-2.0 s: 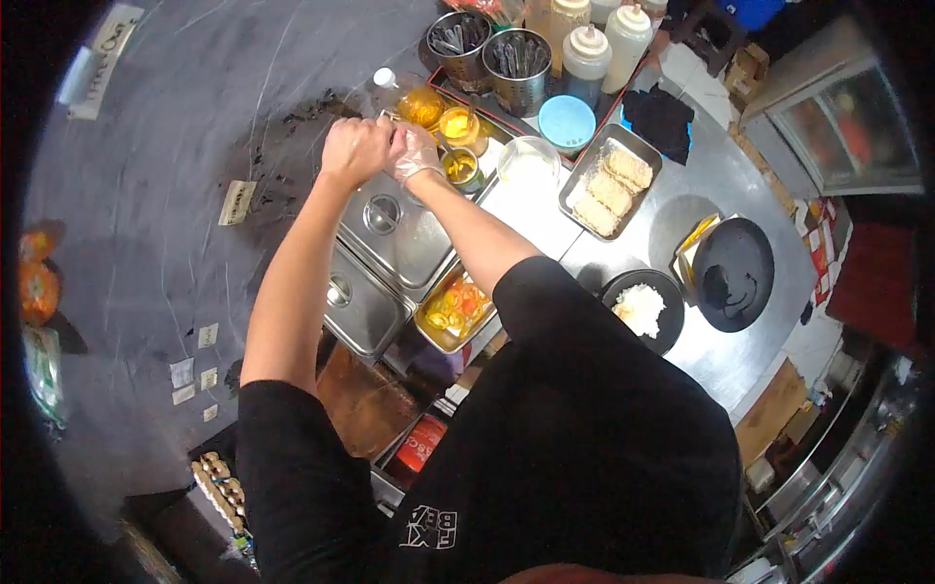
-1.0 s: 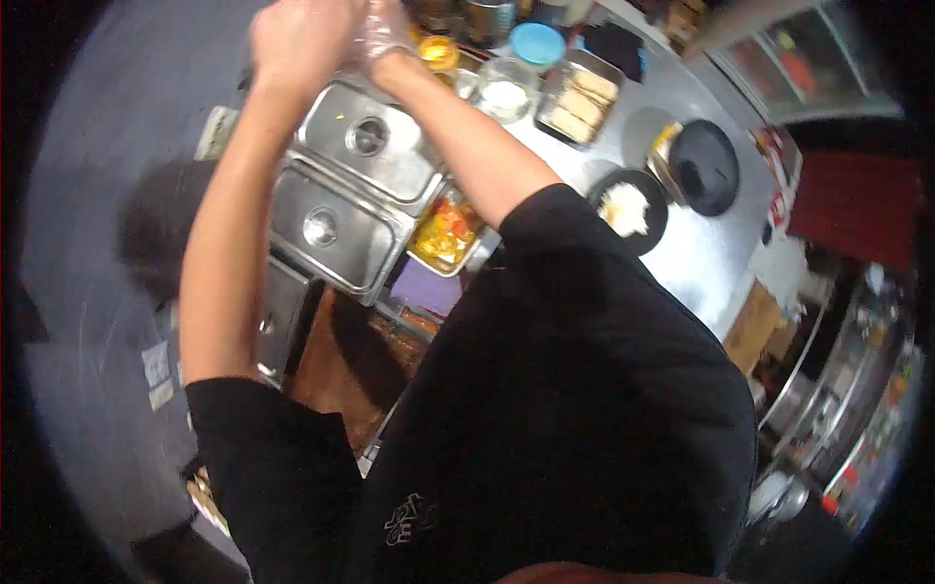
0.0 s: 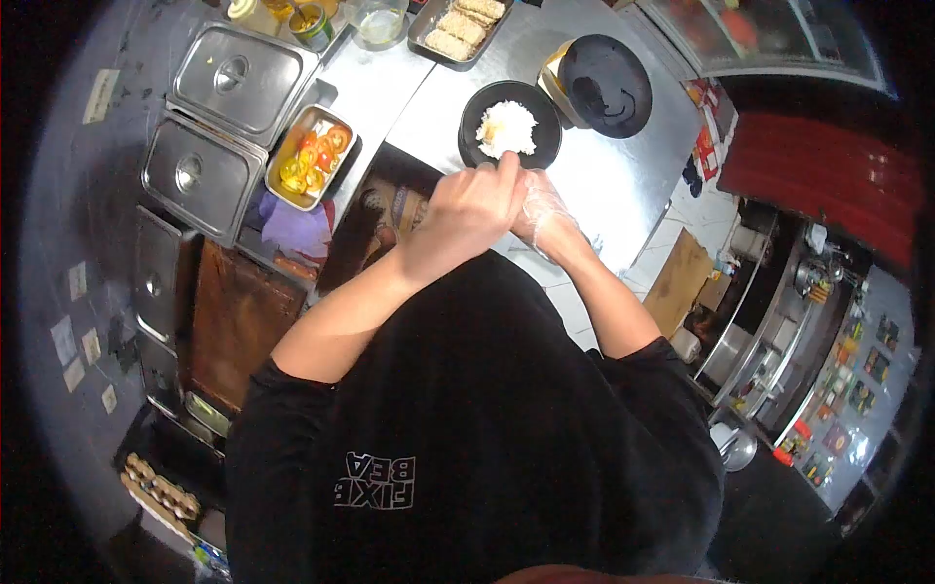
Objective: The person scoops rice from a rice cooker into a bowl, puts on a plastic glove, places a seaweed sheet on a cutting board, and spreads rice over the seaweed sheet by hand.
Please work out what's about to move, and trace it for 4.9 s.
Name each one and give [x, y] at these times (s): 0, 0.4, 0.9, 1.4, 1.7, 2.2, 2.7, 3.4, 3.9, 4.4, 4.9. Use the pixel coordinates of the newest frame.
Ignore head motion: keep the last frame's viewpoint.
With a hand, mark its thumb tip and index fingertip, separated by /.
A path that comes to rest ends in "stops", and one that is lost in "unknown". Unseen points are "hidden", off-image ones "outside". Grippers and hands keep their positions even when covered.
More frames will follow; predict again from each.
glass bottle of amber oil: [535, 212] [557, 182] [557, 167] [575, 179] [579, 180] [587, 175] [387, 35] outside [237, 12] [261, 5] [276, 5]
left hand: [517, 181]/[501, 176] [482, 168]/[463, 179] [352, 300]/[356, 310] [351, 275]/[352, 279] [386, 217]/[382, 215] [570, 138]/[558, 113] outside unknown
right hand: [496, 193]/[502, 194] [533, 169]/[542, 167] [531, 150]/[540, 149] [533, 144]/[547, 142] [539, 142]/[552, 141] [557, 133]/[561, 131] outside outside outside outside [490, 142]/[499, 106]

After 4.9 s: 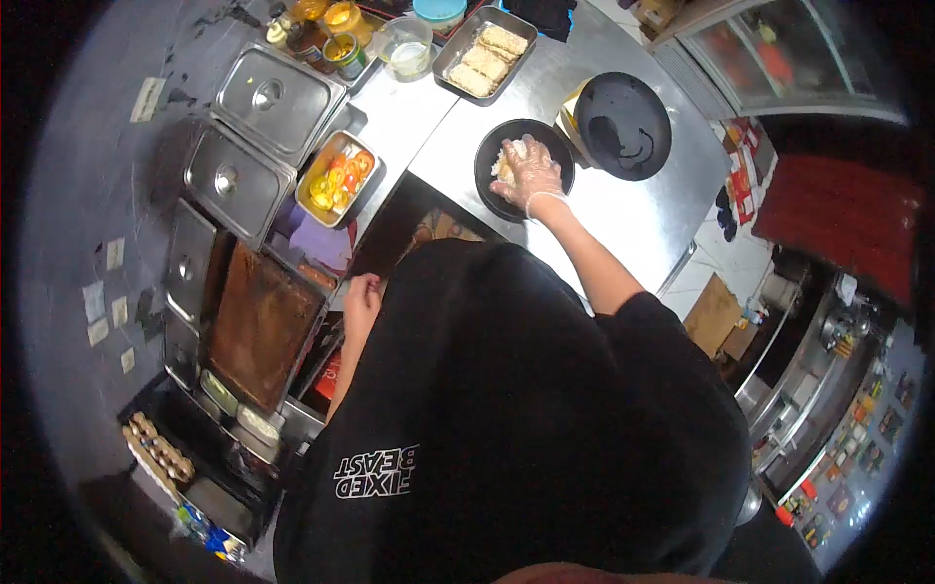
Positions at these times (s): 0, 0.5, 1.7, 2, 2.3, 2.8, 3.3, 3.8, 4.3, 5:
left hand: [369, 287]/[371, 277] [368, 341]/[372, 342] [373, 334]/[380, 334] [374, 325]/[381, 328] [372, 324]/[379, 326] [379, 335]/[387, 336] [376, 325]/[383, 327] [377, 326]/[384, 327] [376, 315]/[383, 317] [377, 319]/[383, 321]
right hand: [499, 179]/[511, 144] [512, 161]/[516, 150] [514, 167]/[516, 154] [520, 183]/[517, 156] [498, 187]/[504, 154] [521, 169]/[524, 160] [505, 187]/[508, 150] [522, 175]/[528, 155] [520, 187]/[521, 158] [509, 179]/[510, 146]

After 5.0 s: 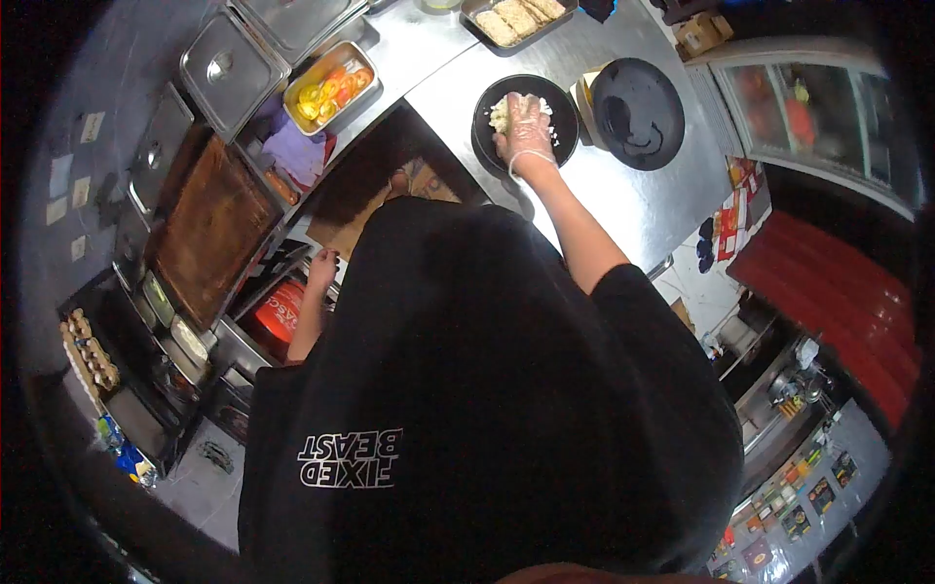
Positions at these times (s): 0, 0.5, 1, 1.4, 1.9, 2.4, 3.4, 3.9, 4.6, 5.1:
mound of white rice: [511, 114] [509, 126] [516, 121] [511, 130] [515, 124] [507, 122] [507, 130] [521, 129] [511, 135] [504, 131]
left hand: [331, 248]/[338, 252] [334, 244]/[339, 249] [335, 250]/[341, 253] [329, 247]/[337, 251] [336, 255]/[342, 260] [334, 248]/[339, 253] [332, 252]/[338, 257] [374, 213]/[376, 213] [493, 133]/[472, 136] [357, 184]/[365, 178]
right hand: [507, 129]/[519, 97] [516, 128]/[525, 121] [500, 139]/[502, 109] [512, 122]/[517, 111] [516, 157]/[503, 112] [516, 133]/[523, 112] [510, 116]/[517, 110] [500, 139]/[519, 103] [487, 133]/[514, 103] [515, 124]/[545, 105]

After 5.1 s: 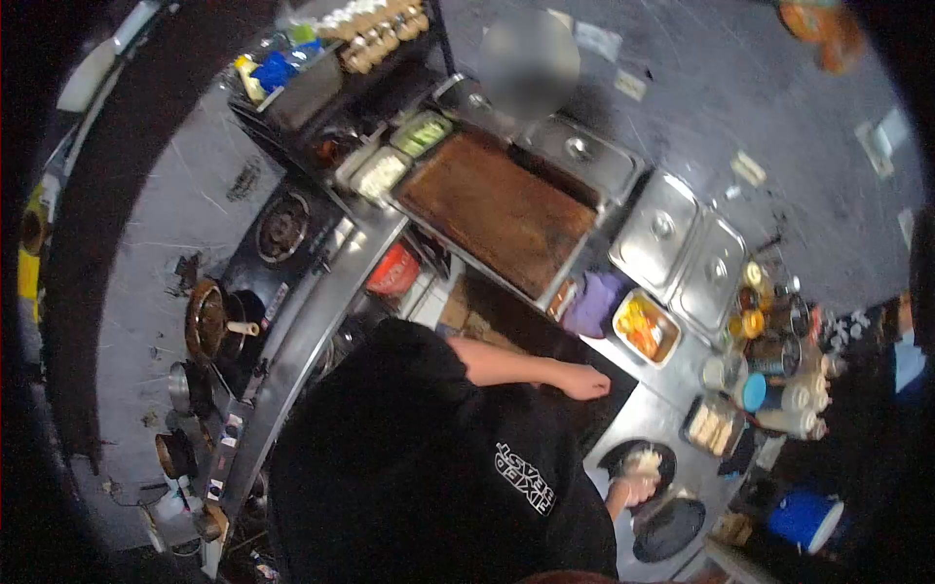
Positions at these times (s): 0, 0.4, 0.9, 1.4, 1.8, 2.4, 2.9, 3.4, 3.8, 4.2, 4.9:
clear pack of seaweed sheets: hidden [249, 34] [264, 49] stops
left hand: [603, 394]/[602, 393] [315, 65]/[326, 66] [248, 47]/[243, 47] [247, 45]/[243, 44] [246, 45]/[242, 44] [247, 45]/[247, 43] [252, 43]/[254, 46] [247, 44]/[245, 44] [255, 50]/[248, 47] [254, 53]/[248, 49] [248, 42]/[244, 44]
right hand: [641, 465]/[659, 476] [650, 403]/[668, 416] [648, 362]/[666, 377] [648, 361]/[665, 377] [637, 361]/[654, 377] [625, 396]/[641, 410] [616, 410]/[617, 427] [625, 398]/[619, 404] [629, 389]/[623, 396] [630, 393]/[622, 401] [628, 399]/[622, 410]

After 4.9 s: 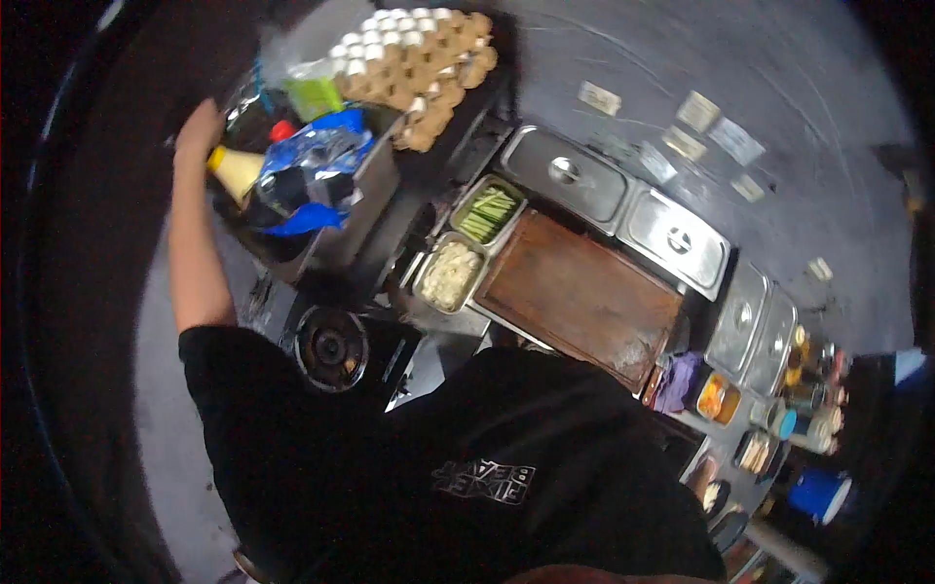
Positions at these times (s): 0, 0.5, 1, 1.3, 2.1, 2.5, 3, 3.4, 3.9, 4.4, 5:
clear pack of seaweed sheets: [248, 117] [237, 95] [225, 70] [256, 28] [804, 297] [797, 442] [786, 503] [781, 502] [808, 494] stops
left hand: [217, 110]/[211, 111] [245, 66]/[242, 60] [172, 41]/[161, 33] [181, 20]/[175, 16] [859, 217]/[857, 205] [830, 456]/[827, 448] [811, 500]/[812, 496] [808, 496]/[807, 493] [831, 486]/[833, 482] [831, 481]/[834, 477] [829, 492]/[833, 488]
right hand: [705, 458]/[697, 464] [695, 459]/[692, 464] [701, 440]/[697, 446] [702, 431]/[698, 436] [710, 365]/[712, 332] [766, 451]/[766, 424] [767, 514]/[769, 497] [765, 513]/[766, 496] [791, 509]/[795, 490] stops

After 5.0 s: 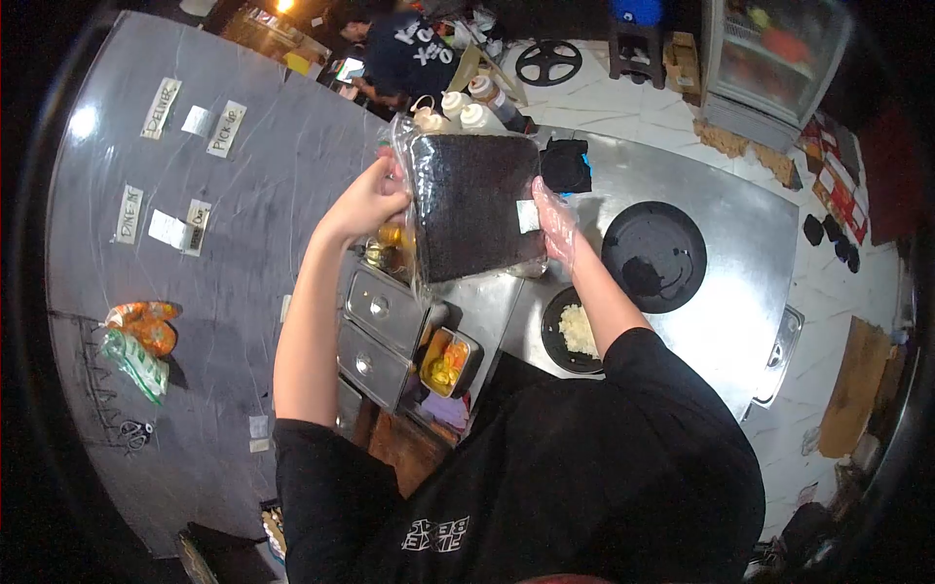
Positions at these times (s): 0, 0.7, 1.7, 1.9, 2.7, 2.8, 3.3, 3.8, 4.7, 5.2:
clear pack of seaweed sheets: [475, 204] [488, 230] [480, 274] [481, 279] [472, 268] [471, 271] [466, 272] [467, 269] [470, 284] [432, 313]
left hand: [408, 197]/[408, 181] [415, 229]/[426, 214] [423, 282]/[423, 264] [420, 294]/[414, 273] [390, 276]/[384, 276] [385, 281]/[381, 283] [364, 286]/[363, 285] [365, 292]/[368, 291] [380, 309]/[377, 305] [350, 344]/[341, 342]
right hand: [535, 178]/[516, 182] [538, 199]/[524, 205] [528, 219]/[505, 229] [523, 228]/[501, 238] [554, 240]/[534, 236] [552, 241]/[534, 237] [560, 249]/[542, 235] [564, 257]/[546, 243] [561, 260]/[538, 246] [547, 279]/[522, 256]

